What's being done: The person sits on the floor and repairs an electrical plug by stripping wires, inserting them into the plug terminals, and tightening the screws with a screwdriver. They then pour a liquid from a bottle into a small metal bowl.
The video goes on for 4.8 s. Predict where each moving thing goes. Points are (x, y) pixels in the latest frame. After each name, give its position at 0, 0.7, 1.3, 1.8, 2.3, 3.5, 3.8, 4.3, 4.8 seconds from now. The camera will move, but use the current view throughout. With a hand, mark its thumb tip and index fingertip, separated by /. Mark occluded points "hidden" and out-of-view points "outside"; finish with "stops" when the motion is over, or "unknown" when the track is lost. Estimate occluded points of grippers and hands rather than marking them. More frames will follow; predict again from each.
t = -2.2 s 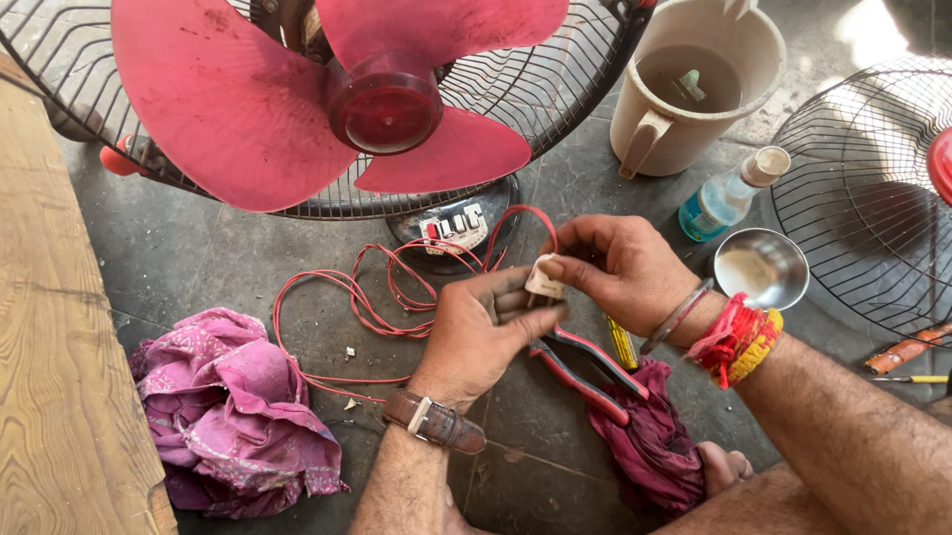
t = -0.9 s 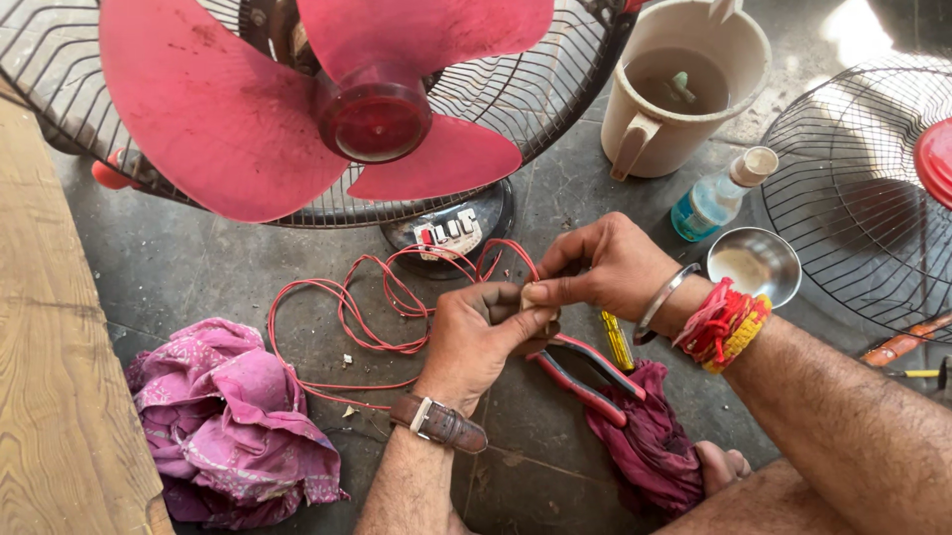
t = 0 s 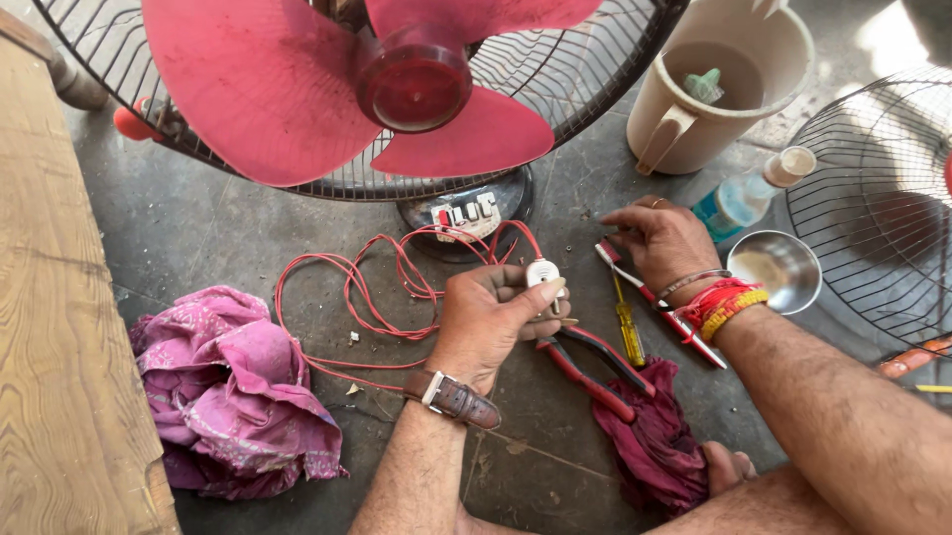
small metal screw: hidden (598, 259) hidden hidden (542, 269) (548, 271) (550, 272) (550, 276) hidden
left hand: (552, 284)/(551, 280) (548, 288)/(551, 279) (553, 292)/(552, 280) (553, 289)/(553, 280) (552, 281)/(553, 268) (556, 284)/(535, 259) (555, 285)/(532, 261) (555, 290)/(524, 254) (552, 293)/(522, 261)
right hand: (619, 238)/(608, 223) (588, 237)/(583, 231) (551, 285)/(546, 271) (558, 280)/(555, 263) (583, 277)/(548, 261) (556, 267)/(566, 216) (565, 254)/(556, 239) (558, 258)/(551, 252) (553, 268)/(559, 226)

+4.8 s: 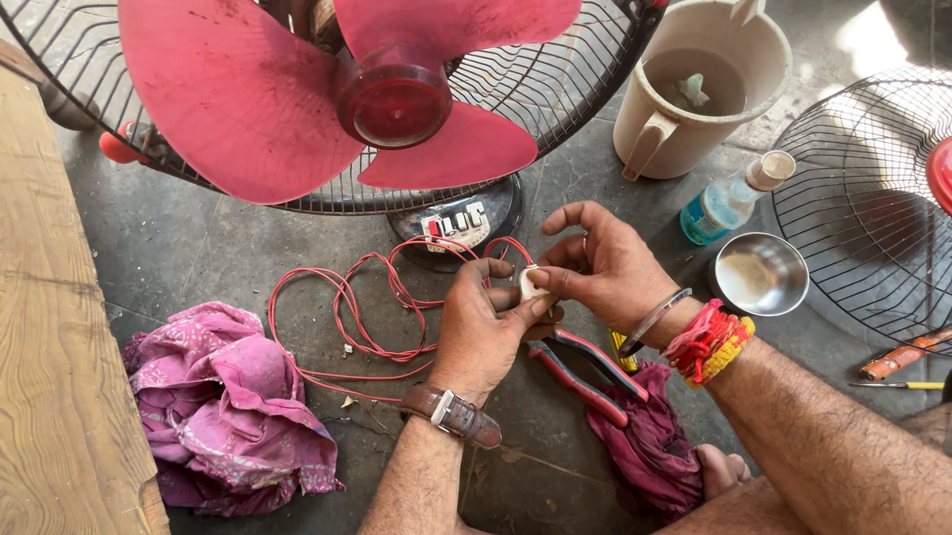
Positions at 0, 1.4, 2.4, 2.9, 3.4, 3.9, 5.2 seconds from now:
white electrical plug with red cord: (534, 284) (500, 278) (465, 261) (450, 282) (421, 270) (417, 270) (457, 260)
left hand: (539, 297)/(510, 266) (474, 267)/(502, 278) (450, 259)/(478, 245) (441, 276)/(480, 249) (431, 260)/(468, 243) (423, 274)/(453, 255) (450, 265)/(472, 236)
right hand: (539, 273)/(545, 231) (606, 198)/(603, 185) (537, 228)/(541, 215) (458, 266)/(476, 221) (412, 267)/(420, 238) (434, 295)/(420, 268) (464, 279)/(467, 253)

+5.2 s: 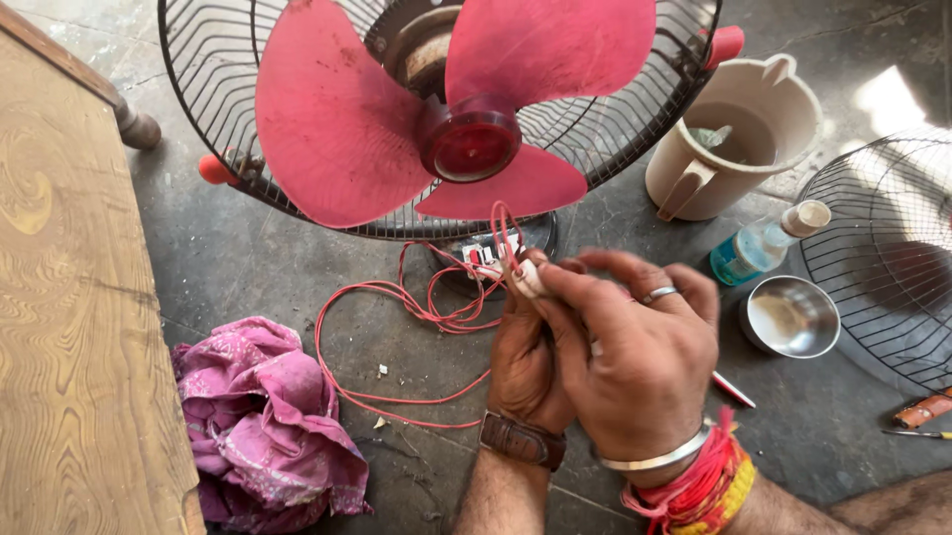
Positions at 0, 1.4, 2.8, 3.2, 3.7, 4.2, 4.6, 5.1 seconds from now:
white electrical plug with red cord: (530, 279) (603, 316) (558, 292) (549, 289) (557, 285) (553, 290) (558, 289) (564, 289)
yellow screwdriver: (688, 364) (688, 364) (641, 270) (636, 302) (620, 303) (608, 309) (604, 303) (631, 315)
left hand: (514, 284)/(537, 258) (603, 301)/(616, 312) (547, 285)/(558, 285) (540, 281)/(550, 284) (542, 284)/(556, 278) (544, 288)/(548, 281) (549, 285)/(555, 280) (558, 286)/(561, 280)
right hand: (544, 296)/(552, 272) (622, 292)/(615, 295) (644, 305)/(662, 289) (625, 318)/(637, 291) (628, 310)/(640, 296) (615, 327)/(612, 296) (622, 328)/(607, 300) (602, 328)/(629, 304)

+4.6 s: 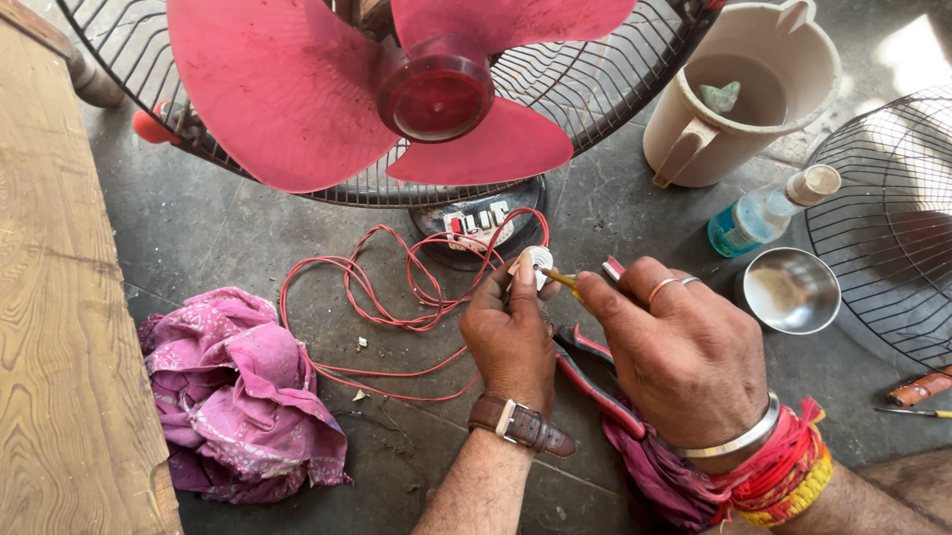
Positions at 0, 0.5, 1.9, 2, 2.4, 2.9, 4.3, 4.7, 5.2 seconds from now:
yellow screwdriver: (573, 284) (605, 298) (564, 299) (567, 294) (584, 319) (592, 317) (592, 305) (567, 292) (579, 304)
right hand: (600, 310)/(584, 279) (580, 310)/(610, 284) (573, 299)/(594, 308) (581, 297)/(596, 317) (571, 316)/(598, 304) (567, 307)/(591, 291) (571, 305)/(598, 284) (584, 280)/(596, 294) (571, 308)/(597, 293)

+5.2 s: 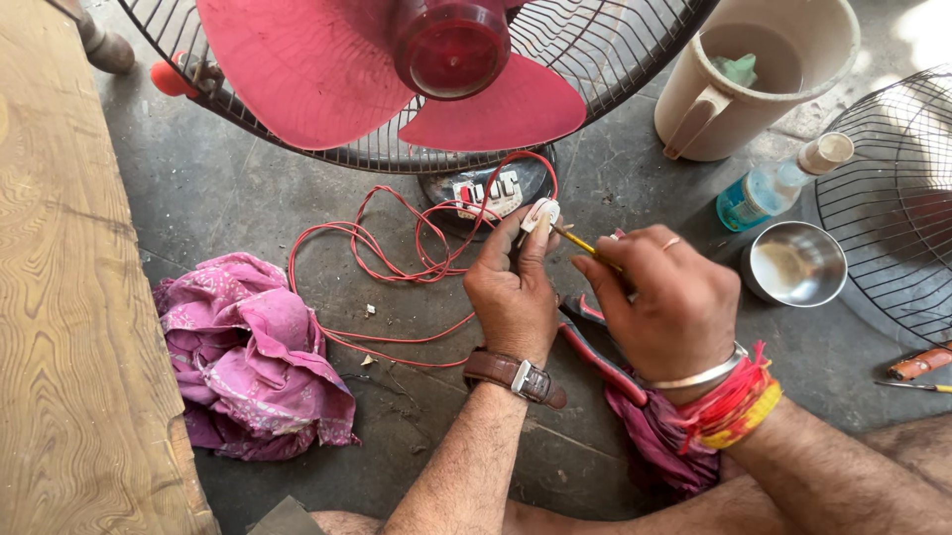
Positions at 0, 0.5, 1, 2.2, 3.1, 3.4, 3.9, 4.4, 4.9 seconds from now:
yellow screwdriver: (593, 251) (594, 253) (581, 242) (613, 261) (602, 254) (593, 249) (613, 258) (587, 247) (596, 254)
right hand: (584, 264)/(610, 248) (593, 258)/(610, 245) (596, 242)/(605, 258) (585, 266)/(614, 248) (586, 264)/(612, 247) (584, 256)/(607, 244) (593, 258)/(620, 239) (605, 246)/(614, 255) (584, 266)/(605, 246)

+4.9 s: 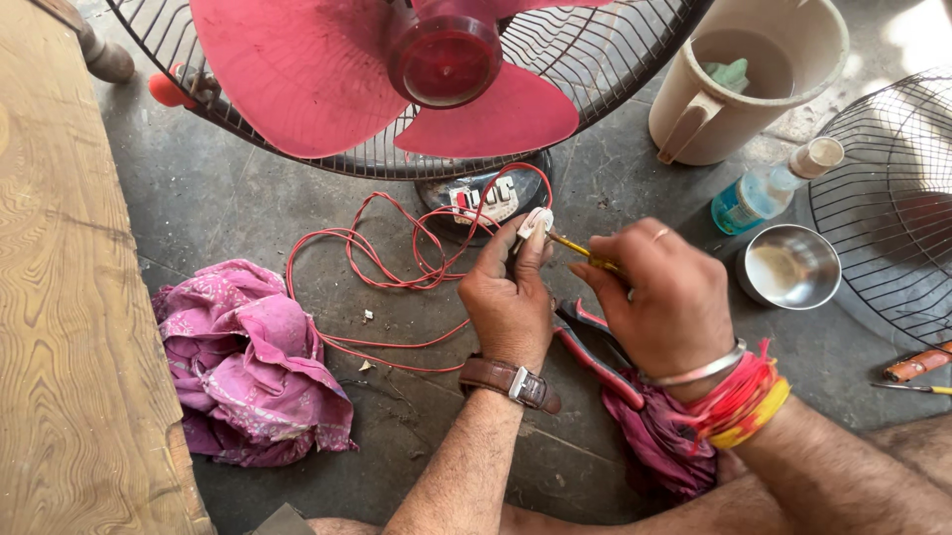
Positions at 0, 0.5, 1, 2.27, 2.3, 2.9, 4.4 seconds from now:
white electrical plug with red cord: (537, 224) (543, 227) (546, 227) (588, 250) (589, 252) (590, 251) (584, 266)
yellow screwdriver: (592, 257) (577, 250) (584, 256) (640, 212) (640, 212) (630, 207) (626, 214)
left hand: (539, 230)/(536, 214) (546, 232)/(543, 217) (548, 232)/(545, 215) (576, 228)/(599, 240) (578, 229)/(600, 241) (573, 246)/(599, 229) (517, 226)/(593, 243)
right hand: (580, 270)/(601, 249) (586, 257)/(597, 256) (601, 253)/(600, 274) (601, 229)/(599, 222) (600, 230)/(598, 222) (601, 225)/(584, 213) (600, 230)/(582, 233)

